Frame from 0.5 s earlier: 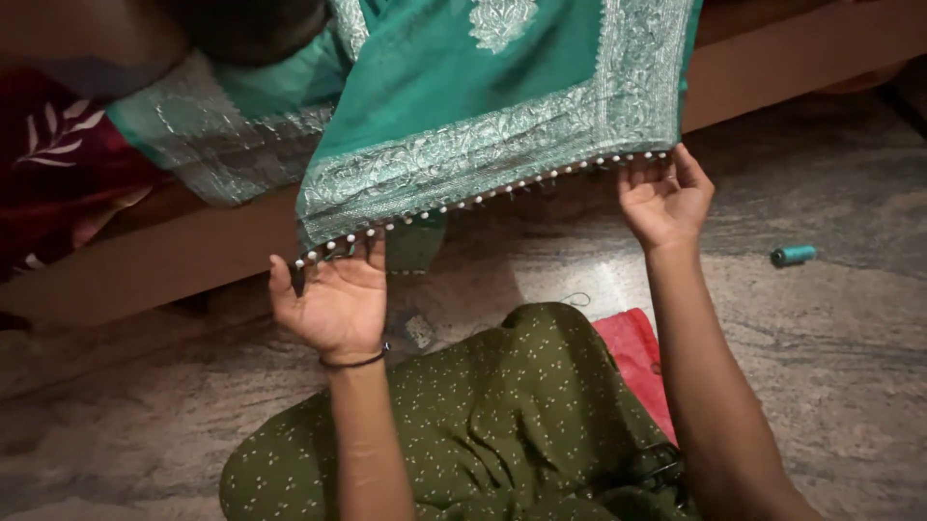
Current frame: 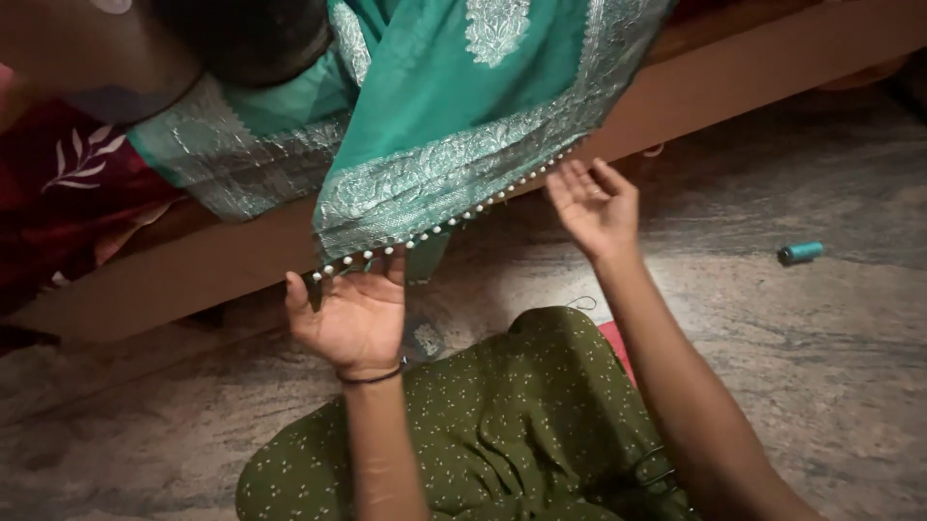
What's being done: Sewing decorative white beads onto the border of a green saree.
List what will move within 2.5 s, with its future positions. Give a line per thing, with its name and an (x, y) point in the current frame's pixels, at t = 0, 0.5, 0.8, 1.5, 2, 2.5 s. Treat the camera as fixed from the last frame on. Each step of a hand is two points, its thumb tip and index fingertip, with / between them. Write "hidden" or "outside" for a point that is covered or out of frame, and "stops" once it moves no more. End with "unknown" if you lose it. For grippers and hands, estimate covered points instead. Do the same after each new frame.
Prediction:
green saree with silver border: (471, 116) (473, 114) (473, 117) (476, 112) (513, 97) (506, 98)
left hand: (284, 278)/(327, 222) (291, 280)/(329, 226) (286, 284)/(315, 232) (280, 280)/(311, 232) (477, 244)/(537, 232) (494, 171)/(508, 165)
right hand: (601, 161)/(580, 161) (572, 164)/(534, 174) (607, 159)/(556, 160) (649, 150)/(599, 145) (628, 160)/(587, 154) (639, 167)/(601, 159)

